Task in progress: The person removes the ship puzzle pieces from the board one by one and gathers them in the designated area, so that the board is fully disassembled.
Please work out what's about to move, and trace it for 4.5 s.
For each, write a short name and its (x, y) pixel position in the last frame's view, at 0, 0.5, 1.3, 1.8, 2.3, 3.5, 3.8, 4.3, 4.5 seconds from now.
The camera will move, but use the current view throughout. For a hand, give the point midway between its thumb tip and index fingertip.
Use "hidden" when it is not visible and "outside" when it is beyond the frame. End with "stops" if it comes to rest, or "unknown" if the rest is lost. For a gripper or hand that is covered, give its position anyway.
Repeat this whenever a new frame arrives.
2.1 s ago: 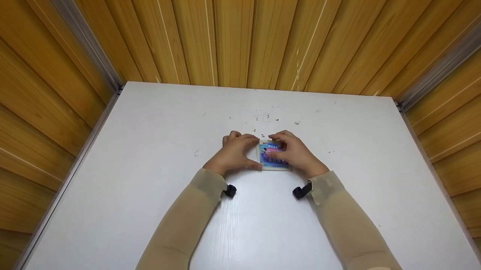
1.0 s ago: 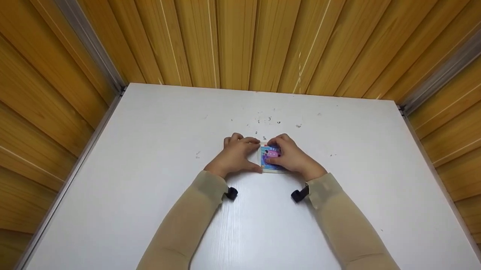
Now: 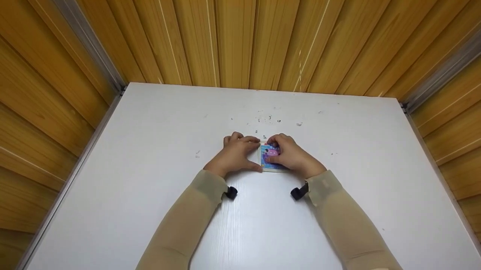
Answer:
turquoise corner puzzle piece with dark spot: (266, 150) (266, 150) (266, 149) (267, 149) (266, 148) (311, 128) (311, 129) (310, 130) hidden
right hand: (271, 153) (271, 154) (272, 151) (271, 151) (272, 148) (318, 129) (318, 130) (318, 128) (313, 126)

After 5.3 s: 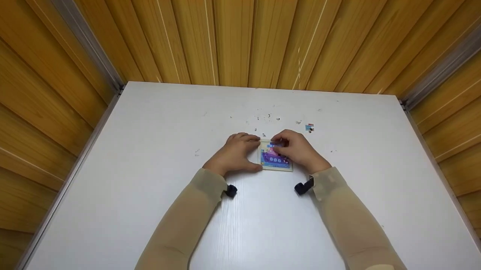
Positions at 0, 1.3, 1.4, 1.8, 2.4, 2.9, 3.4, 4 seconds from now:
blue and pink edge puzzle piece: (274, 146) (275, 146) (275, 145) (275, 146) (276, 145) (278, 139) (287, 132) (303, 123)

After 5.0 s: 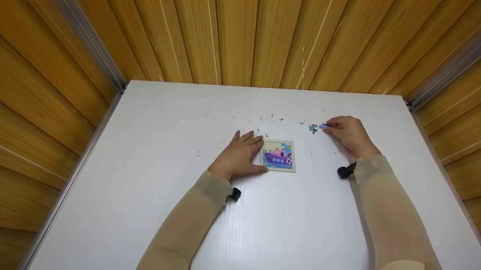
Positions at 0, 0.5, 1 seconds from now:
right hand: (328, 130) (328, 131) (317, 124)

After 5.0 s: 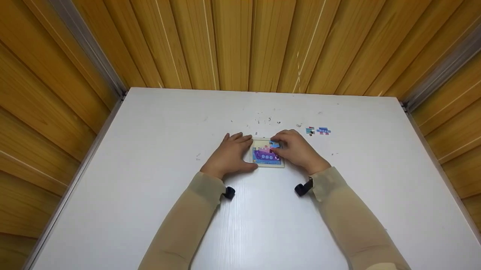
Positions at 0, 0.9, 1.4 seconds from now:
light blue corner puzzle piece with yellow spot: (275, 144) (288, 131) (319, 117)
right hand: (275, 147) (291, 133) (323, 116)

